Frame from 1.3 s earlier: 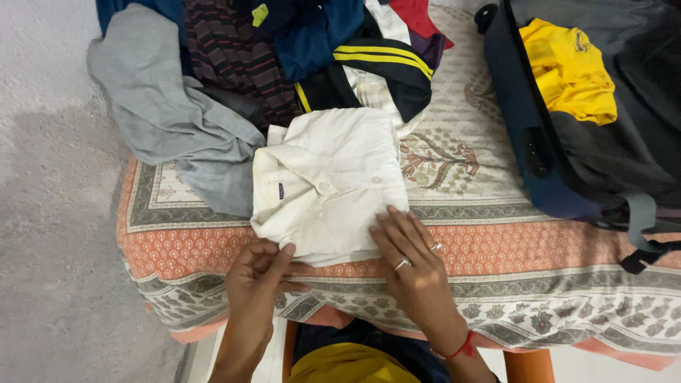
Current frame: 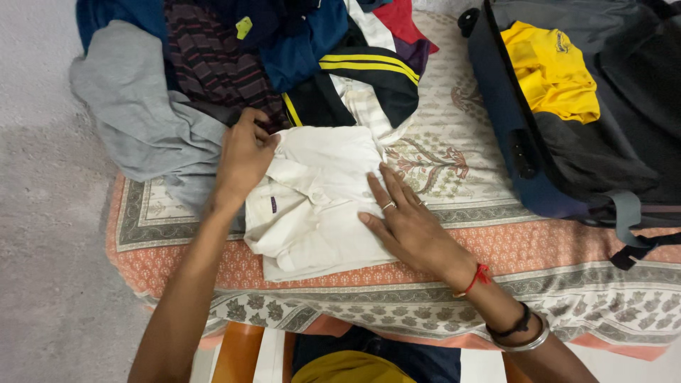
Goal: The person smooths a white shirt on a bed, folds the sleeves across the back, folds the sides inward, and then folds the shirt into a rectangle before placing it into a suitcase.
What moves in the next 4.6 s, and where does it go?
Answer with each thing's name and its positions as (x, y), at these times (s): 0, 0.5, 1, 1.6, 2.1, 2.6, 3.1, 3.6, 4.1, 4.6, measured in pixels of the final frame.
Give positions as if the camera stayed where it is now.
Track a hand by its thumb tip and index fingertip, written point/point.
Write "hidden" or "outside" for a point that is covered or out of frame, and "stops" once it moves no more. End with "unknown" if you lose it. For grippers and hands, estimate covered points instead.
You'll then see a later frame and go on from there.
folded white collared shirt: (321, 202) (321, 202) (321, 202) (324, 200) (328, 200) (382, 167) (573, 73) (574, 62) (565, 76) (562, 82)
left hand: (275, 134)/(264, 115) (335, 204)/(307, 167) (258, 202)/(225, 186) (265, 193)/(242, 177) (284, 195)/(250, 165) (333, 155)/(298, 114) (529, 32)/outside (549, 8)/outside (521, 48)/(511, 14) (506, 83)/(501, 35)
right hand: (364, 218)/(375, 176) (342, 207)/(352, 168) (374, 185)/(399, 176) (379, 181)/(376, 179) (375, 194)/(391, 149) (442, 170)/(455, 121) (645, 66)/(660, 34) (624, 42)/(634, 24) (599, 56)/(599, 45) (594, 69)/(597, 57)

